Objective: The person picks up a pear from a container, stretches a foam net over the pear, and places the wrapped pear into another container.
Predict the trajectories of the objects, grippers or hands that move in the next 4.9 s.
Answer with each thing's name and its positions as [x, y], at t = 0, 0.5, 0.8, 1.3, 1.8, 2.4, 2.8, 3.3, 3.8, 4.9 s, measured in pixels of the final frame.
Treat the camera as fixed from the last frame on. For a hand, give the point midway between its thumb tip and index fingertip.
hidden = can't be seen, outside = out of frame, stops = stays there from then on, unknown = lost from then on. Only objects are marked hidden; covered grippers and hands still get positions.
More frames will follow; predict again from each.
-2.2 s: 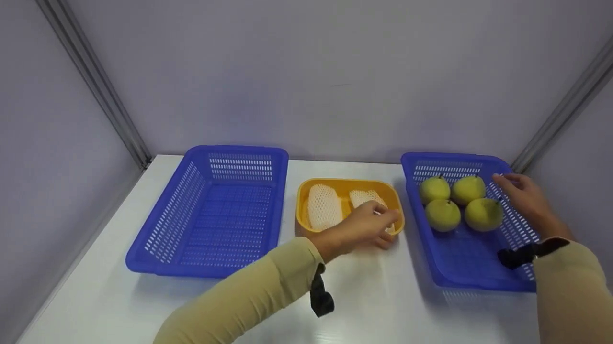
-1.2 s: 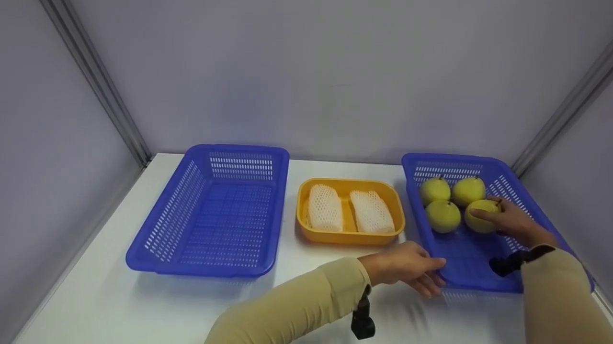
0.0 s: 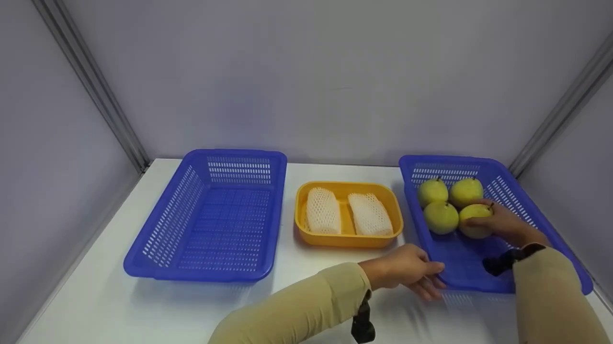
yellow-green pear: [476, 221] [479, 218] [486, 210] [487, 198] [449, 205] [396, 243] [385, 252] [372, 254] [362, 278] [353, 280]
left hand: [443, 273] [442, 272] [440, 270] [404, 240] [378, 217] [385, 241] [386, 246] [372, 248] [367, 277] [353, 278]
right hand: [464, 211] [471, 208] [477, 201] [475, 188] [441, 193] [388, 229] [377, 239] [380, 241] [367, 268] [358, 271]

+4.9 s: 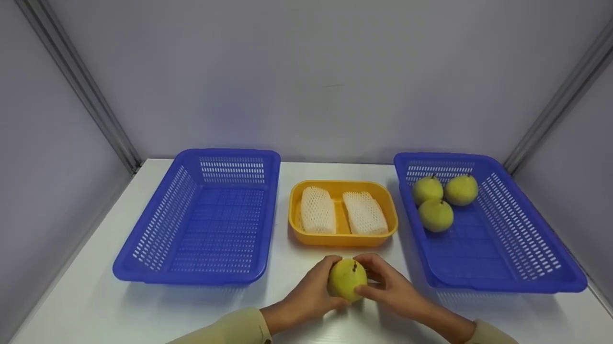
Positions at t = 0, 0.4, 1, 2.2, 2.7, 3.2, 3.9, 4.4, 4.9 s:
white foam net sleeve: [318, 209] [318, 209] [318, 209] [318, 209] [318, 209] [318, 209] [321, 208] [323, 204] [325, 193]
left hand: [348, 278] [348, 276] [348, 276] [331, 257] [327, 191] [323, 199] [322, 210] [315, 204] [317, 192]
right hand: [353, 271] [356, 267] [375, 239] stops

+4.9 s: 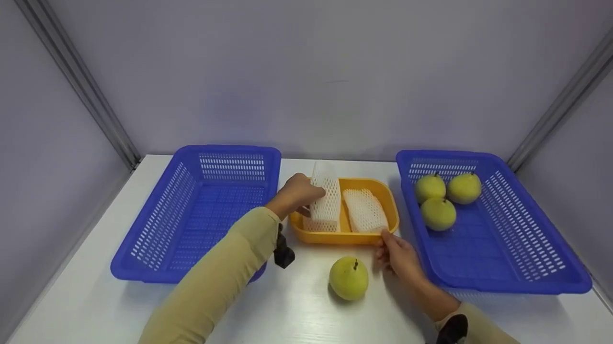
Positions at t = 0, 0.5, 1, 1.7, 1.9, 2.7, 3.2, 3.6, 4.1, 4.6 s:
white foam net sleeve: [326, 192] [323, 178] [334, 178] [353, 220] [349, 220] [362, 237] [355, 222] [354, 249] [358, 268] [352, 265]
left hand: [318, 190] [320, 177] [331, 180] [352, 224] [351, 216] [349, 218] [338, 216] [338, 239] [341, 258] [337, 256]
right hand: [380, 236] [369, 239] [358, 230] [365, 222] [361, 224] [359, 228] [372, 223] [368, 246] [365, 264] [366, 266]

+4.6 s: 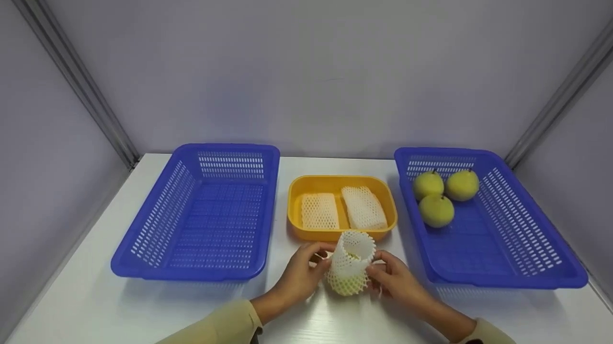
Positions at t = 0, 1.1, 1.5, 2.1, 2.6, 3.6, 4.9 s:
yellow-green pear: [347, 275] [346, 275] [346, 275] [346, 275] [345, 275] [349, 262] [351, 250]
white foam net sleeve: [351, 262] [350, 263] [347, 268] [346, 268] [346, 270] [349, 257] [351, 246]
left hand: [336, 253] [346, 265] [339, 272] [344, 264] [345, 267] [345, 252] [338, 236]
right hand: [364, 263] [356, 263] [354, 272] [354, 264] [352, 268] [355, 255] [371, 241]

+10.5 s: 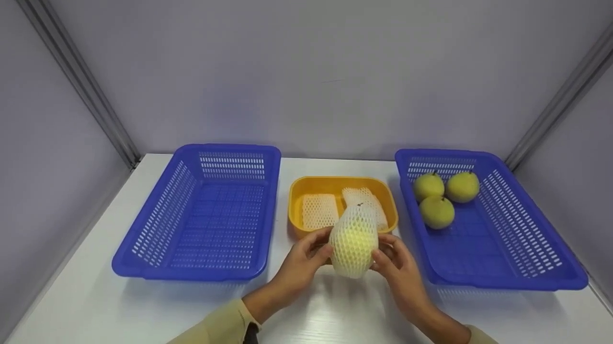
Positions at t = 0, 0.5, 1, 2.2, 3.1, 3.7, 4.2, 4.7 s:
yellow-green pear: [354, 247] [353, 248] [353, 248] [354, 249] [354, 250] [355, 259] [356, 261] [352, 257]
white foam net sleeve: [354, 242] [353, 244] [353, 244] [354, 245] [354, 247] [354, 261] [354, 261] [353, 253]
left hand: [335, 234] [340, 237] [337, 235] [342, 238] [344, 239] [348, 256] [348, 257] [348, 248]
right hand: [372, 240] [368, 240] [369, 240] [366, 241] [361, 243] [360, 255] [361, 258] [360, 250]

